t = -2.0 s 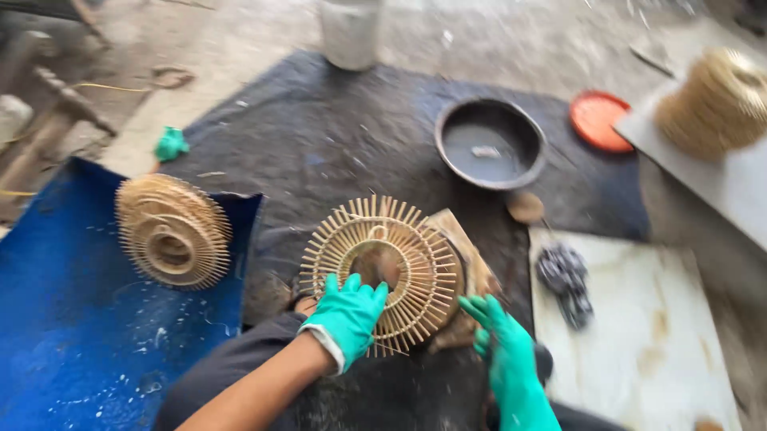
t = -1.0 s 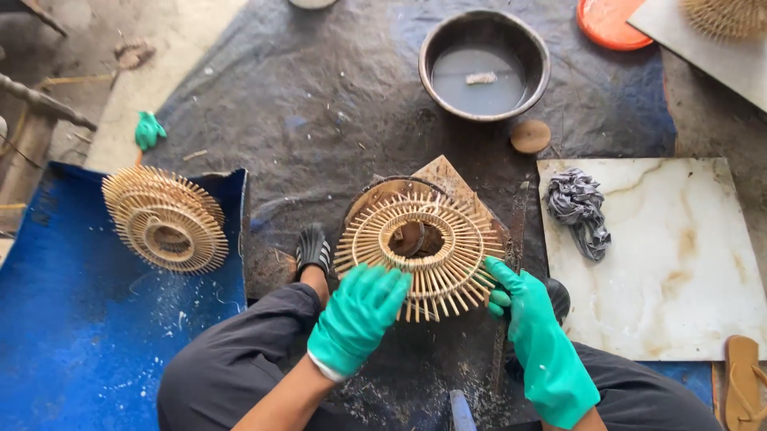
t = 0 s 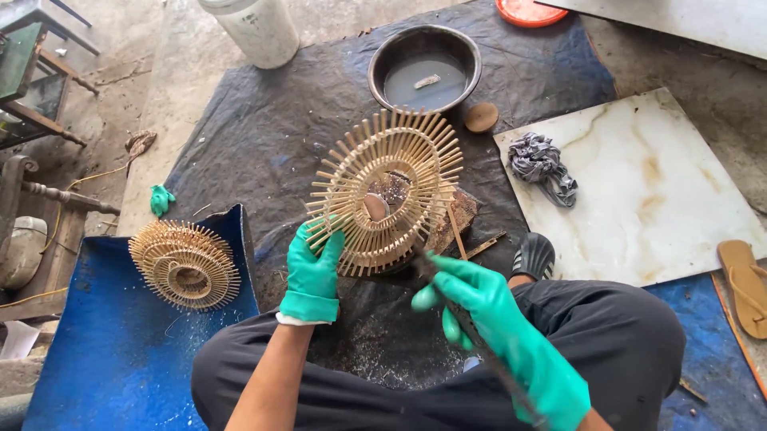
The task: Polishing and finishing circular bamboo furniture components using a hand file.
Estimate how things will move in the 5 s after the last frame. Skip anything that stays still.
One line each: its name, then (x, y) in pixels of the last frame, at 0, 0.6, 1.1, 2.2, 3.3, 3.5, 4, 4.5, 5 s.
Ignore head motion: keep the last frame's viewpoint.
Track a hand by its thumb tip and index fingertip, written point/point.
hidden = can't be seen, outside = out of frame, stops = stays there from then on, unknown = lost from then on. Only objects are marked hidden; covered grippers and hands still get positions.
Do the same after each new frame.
long dark metal file: (473, 335) (458, 318) (465, 320) (457, 310) (454, 307) (453, 309) (454, 313) (464, 333) (455, 316)

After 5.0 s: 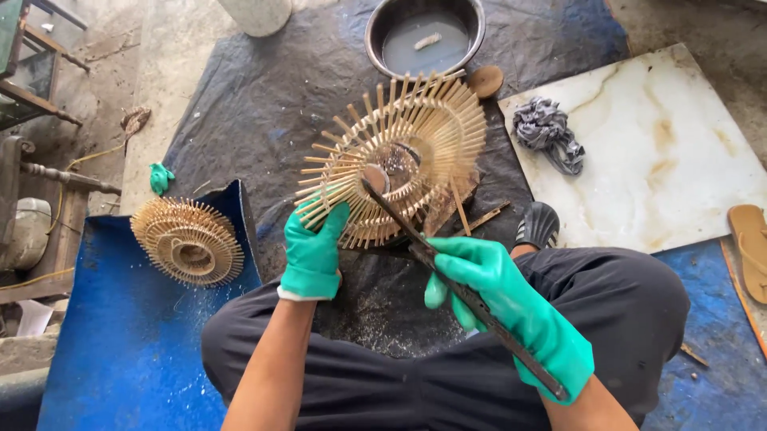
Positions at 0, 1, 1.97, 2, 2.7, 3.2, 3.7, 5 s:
long dark metal file: (461, 290) (459, 281) (466, 299) (467, 298) (476, 307) (463, 295) (455, 297) (465, 288)

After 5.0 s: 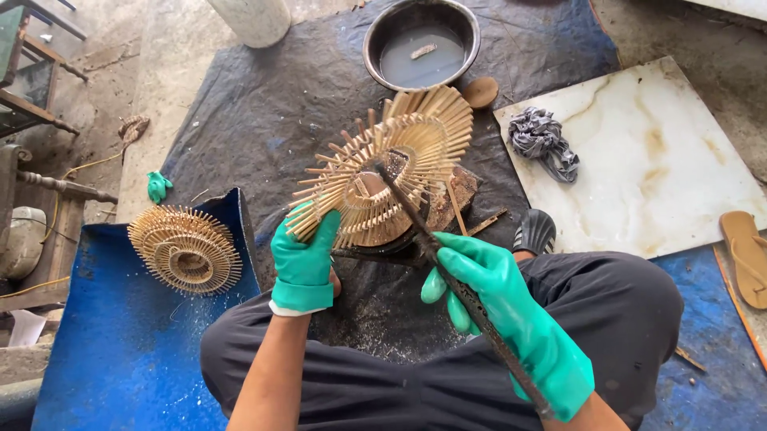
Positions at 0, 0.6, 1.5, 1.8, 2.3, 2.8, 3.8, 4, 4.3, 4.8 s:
round spoked bamboo frame: (381, 168) (385, 166) (379, 174) (390, 171) (376, 170) (375, 173) (378, 200) (380, 213) (375, 214) (368, 213)
long dark metal file: (459, 287) (459, 300) (457, 290) (463, 293) (465, 299) (475, 309) (455, 209) (449, 201) (437, 195) (437, 200)
left hand: (334, 219)/(324, 201) (334, 216)/(328, 199) (331, 219)/(322, 203) (337, 225)/(324, 199) (328, 221)/(320, 206) (327, 222)/(319, 206) (365, 265)/(341, 224) (344, 244)/(317, 230) (341, 239)/(317, 229) (385, 223)/(373, 193)
right hand: (447, 251)/(427, 239) (437, 261)/(421, 250) (439, 260)/(423, 248) (446, 257)/(422, 248) (445, 259)/(426, 245) (442, 260)/(427, 246) (433, 204)/(439, 207) (426, 202)/(440, 204) (415, 199)/(434, 205) (414, 205)/(440, 206)

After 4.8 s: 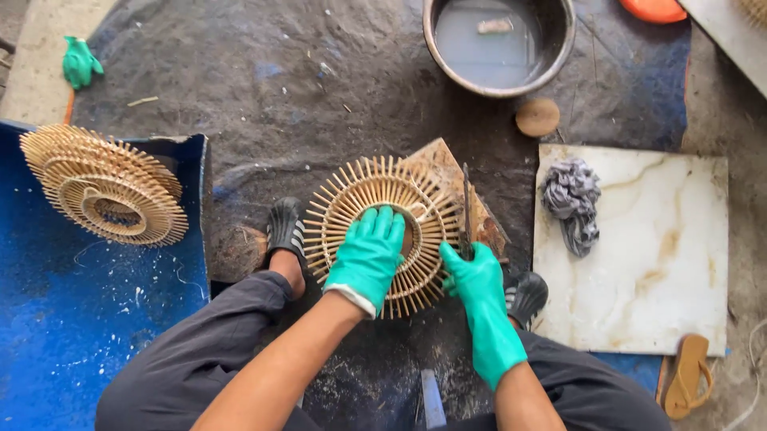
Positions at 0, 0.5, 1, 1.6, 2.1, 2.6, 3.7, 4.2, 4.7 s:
round spoked bamboo frame: (383, 235) (386, 229) (389, 228) (394, 227) (395, 225) (395, 230) (396, 228) (397, 235) (397, 227)
long dark metal file: (467, 245) (468, 263) (658, 344) (547, 356) (540, 358) (542, 353) (492, 347) (494, 363) (490, 354)
round wooden mould with a small handle: (395, 237) (392, 226) (399, 225) (403, 226) (403, 226) (405, 230) (408, 227) (409, 234) (408, 227)
left hand: (400, 256)/(399, 212) (389, 243)/(400, 208) (398, 246)/(396, 206) (405, 262)/(404, 215) (406, 263)/(410, 220) (403, 267)/(411, 223) (404, 254)/(401, 211) (394, 253)/(405, 217) (399, 254)/(413, 223)
right hand: (443, 246)/(464, 246) (467, 253)/(471, 261) (612, 303)/(586, 278) (490, 309)/(479, 291) (480, 305)/(470, 290) (485, 309)/(473, 301) (492, 324)/(478, 305) (498, 329)/(479, 315) (498, 330)/(485, 311)

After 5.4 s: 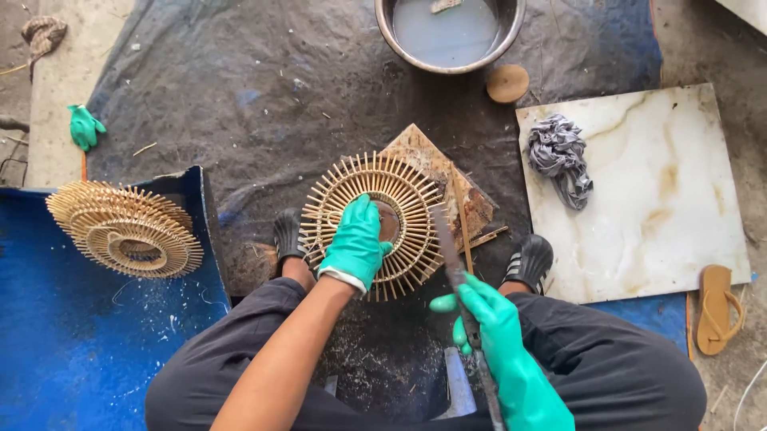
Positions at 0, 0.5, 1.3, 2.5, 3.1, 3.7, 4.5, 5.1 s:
left hand: (388, 245)/(373, 202) (374, 235)/(374, 200) (382, 241)/(362, 205) (382, 241)/(366, 201) (382, 239)/(371, 201) (380, 236)/(372, 195) (386, 237)/(372, 199) (388, 239)/(376, 200)

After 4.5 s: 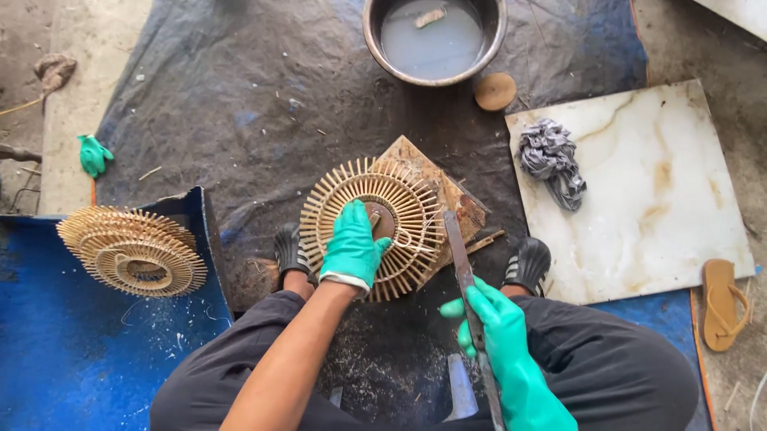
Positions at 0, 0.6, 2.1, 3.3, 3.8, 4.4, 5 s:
round spoked bamboo frame: (373, 229) (372, 226) (380, 248) (393, 247) (385, 239) (385, 248) (390, 242)
long dark metal file: (473, 318) (466, 319) (441, 160) stops
round wooden mould with a small handle: (376, 221) (378, 220) (381, 248) (393, 244) (384, 238) (385, 247) (388, 243)
left hand: (385, 243)/(369, 207) (388, 245)/(374, 208) (375, 189)/(375, 188) (374, 177)/(373, 173) (311, 206)/(310, 206) (359, 197)/(349, 193) (364, 229)/(355, 191)
right hand: (472, 290)/(463, 275) (466, 285)/(455, 274) (392, 196)/(410, 198) (392, 181)/(403, 181) (434, 164)/(447, 171) (405, 188)/(422, 193) (418, 171)/(438, 184)

